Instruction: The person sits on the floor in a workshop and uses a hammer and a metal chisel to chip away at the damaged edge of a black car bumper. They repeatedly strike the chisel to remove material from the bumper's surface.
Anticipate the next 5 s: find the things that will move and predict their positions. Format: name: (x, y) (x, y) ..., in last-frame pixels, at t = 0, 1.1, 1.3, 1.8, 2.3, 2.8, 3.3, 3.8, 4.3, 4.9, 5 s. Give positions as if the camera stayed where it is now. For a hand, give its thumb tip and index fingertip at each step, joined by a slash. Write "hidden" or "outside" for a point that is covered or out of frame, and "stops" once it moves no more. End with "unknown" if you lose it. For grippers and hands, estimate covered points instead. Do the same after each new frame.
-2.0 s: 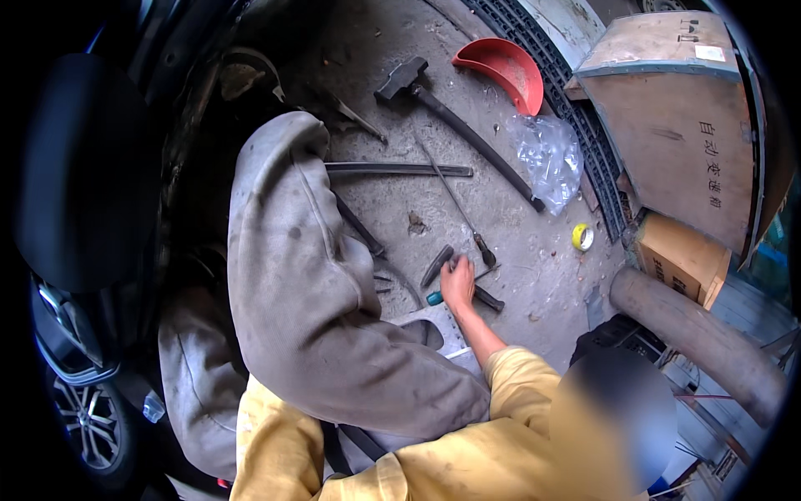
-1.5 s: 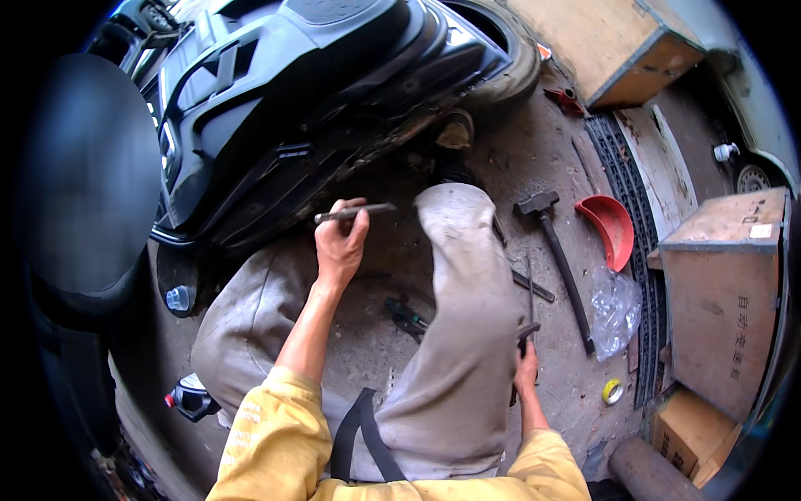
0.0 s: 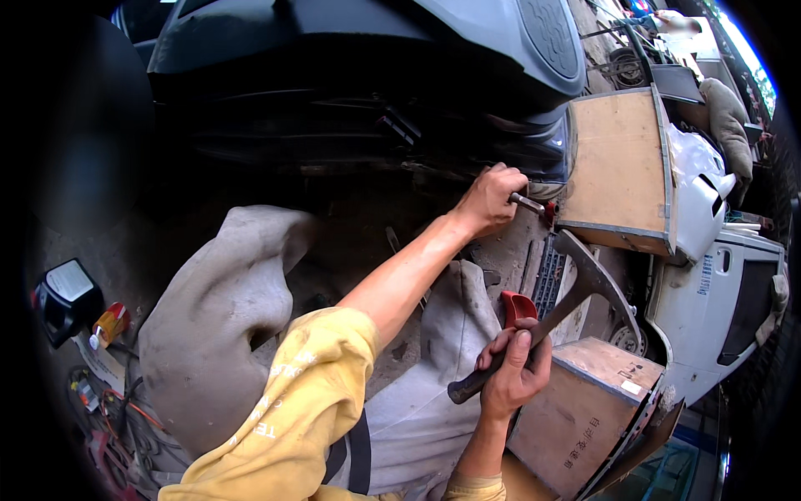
metal chisel: (516, 198) (523, 214) (521, 196) (525, 213) (524, 193) (525, 203) (527, 192) (503, 214) (502, 190) (401, 220) (395, 240)
pick hammer with black grip: (538, 331) (547, 327) (598, 346) (539, 333) (649, 363) (541, 333) (601, 338) (476, 385) (463, 385) (430, 363) (428, 362)
left hand: (510, 196)/(516, 194) (515, 210)/(520, 210) (513, 196)/(518, 197) (517, 209)/(526, 209) (513, 187)/(528, 184) (519, 199)/(532, 196) (516, 187)/(529, 184) (503, 213)/(515, 211) (490, 184)/(503, 186) (424, 217)/(434, 220) (412, 235)/(423, 236)
right hand: (532, 332)/(518, 323) (577, 319)/(536, 327) (635, 341)/(591, 336) (565, 322)/(526, 334) (682, 367)/(644, 347) (569, 325)/(531, 337) (634, 359)/(603, 331) (502, 368)/(472, 381) (483, 371)/(459, 382) (436, 351)/(420, 364) (432, 350)/(417, 363)

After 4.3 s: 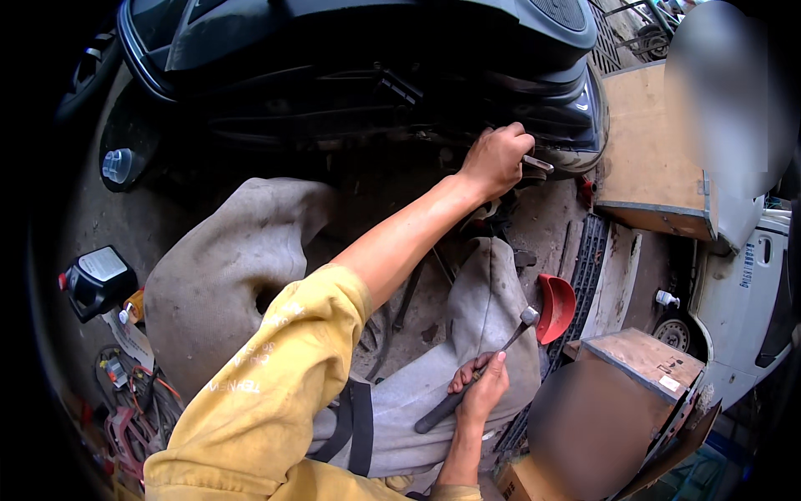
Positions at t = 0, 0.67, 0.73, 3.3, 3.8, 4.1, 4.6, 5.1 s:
metal chisel: (523, 158) (420, 193) (415, 214) (374, 284) stops
pick hammer with black grip: (484, 368) (450, 343) (448, 341) (438, 335) (437, 335) (439, 337) (458, 313) (454, 309)
left hand: (510, 152)/(523, 153) (442, 188)/(453, 190) (432, 208)/(442, 208) unknown
right hand: (507, 354)/(481, 365) (456, 329)/(439, 343) (452, 328)/(437, 342) (451, 315)/(438, 327) (451, 314)/(438, 325) (451, 314)/(440, 327) (449, 314)/(435, 330) (442, 311)/(431, 327)

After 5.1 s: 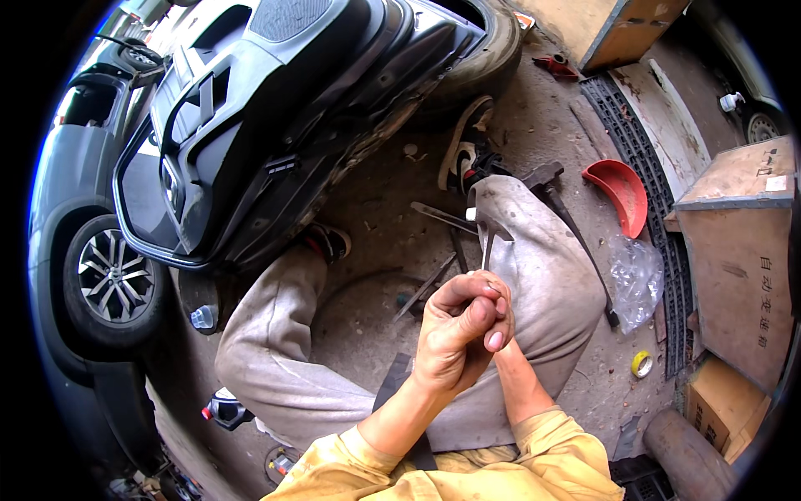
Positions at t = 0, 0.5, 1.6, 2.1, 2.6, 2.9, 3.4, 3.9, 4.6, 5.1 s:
metal chisel: (425, 286) (425, 286) (425, 286) (425, 286) (425, 286) (425, 286) (425, 286) (434, 280) (426, 135) (389, 186)
pick hammer with black grip: (486, 266) (480, 297) (489, 300) (486, 300) (487, 301) (480, 272) (481, 301) (495, 298) stops
left hand: (473, 301)/(491, 292) (359, 224)/(363, 223) (519, 422)/(567, 401) unknown
right hand: (472, 274)/(476, 294) (470, 276)/(471, 291) (483, 274)/(486, 294) (482, 274)/(484, 292) (479, 280)/(485, 299) (471, 270)/(473, 281) (483, 277)/(473, 298) (494, 273)/(488, 294) (492, 274)/(488, 297) (488, 276)/(483, 295)

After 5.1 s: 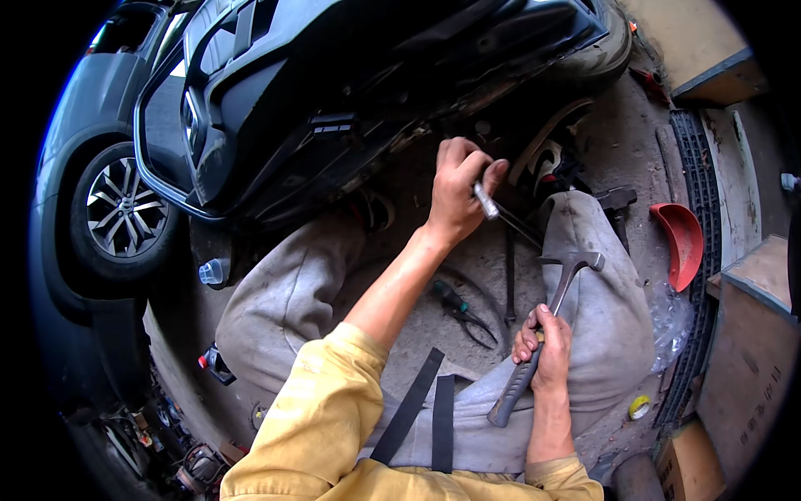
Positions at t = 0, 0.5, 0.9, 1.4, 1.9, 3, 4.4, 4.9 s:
metal chisel: (476, 188) (447, 181) (438, 185) (436, 179) (446, 176) (448, 175) (454, 186) (449, 181)
pick hammer with black grip: (542, 333) (530, 328) (584, 208) (491, 182) (491, 191) (504, 187) (505, 192) (541, 189)
left hand: (504, 164)/(488, 168) (476, 159)/(461, 162) (469, 201)/(452, 162) (446, 192)/(465, 198) (456, 175)/(473, 185) (460, 185)/(475, 197) (464, 198)/(477, 214) (459, 189)/(474, 207)
right hand: (546, 306)/(534, 323) (526, 308)/(518, 319) (560, 215)/(541, 205) (477, 193)/(486, 201) (477, 217)/(484, 206) (498, 200)/(506, 207) (497, 202)/(506, 212) (530, 198)/(527, 222)

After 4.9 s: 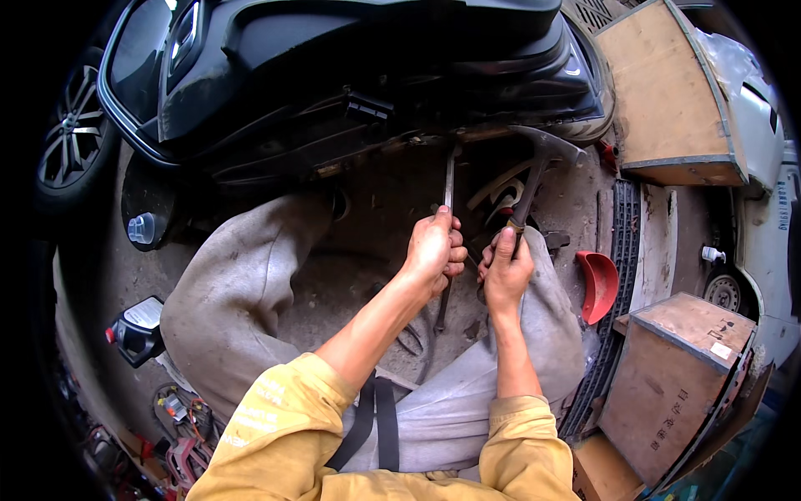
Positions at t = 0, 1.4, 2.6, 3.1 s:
metal chisel: (448, 197) (434, 190) (414, 200) (339, 268)
pick hammer with black grip: (517, 223) (557, 245) (451, 243) (414, 281)
left hand: (442, 204)/(453, 223) (429, 201)/(439, 219) (411, 207)/(415, 226) (339, 267)/(340, 287)
right hand: (508, 229)/(496, 247) (515, 229)/(504, 225) (445, 253)/(451, 264) (403, 273)/(417, 268)

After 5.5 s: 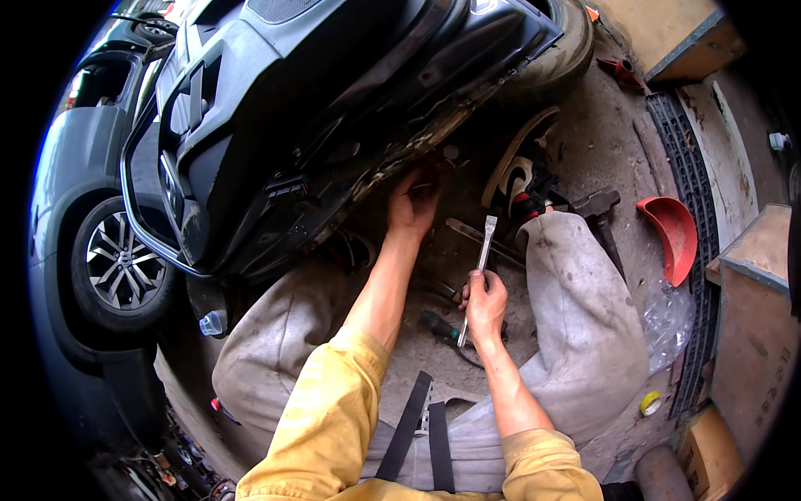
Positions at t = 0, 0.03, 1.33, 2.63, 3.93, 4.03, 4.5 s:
metal chisel: (478, 278) (477, 279) (465, 275) (438, 310) (452, 323) stops
left hand: (414, 169)/(418, 159) (411, 170)/(414, 161) (366, 176)/(365, 166) (398, 252)/(396, 241) (344, 232)/(352, 225) stops
right hand: (477, 270)/(468, 278) (477, 270)/(468, 278) (464, 268)/(463, 272) (440, 316)/(449, 312) (456, 327)/(463, 315) stops

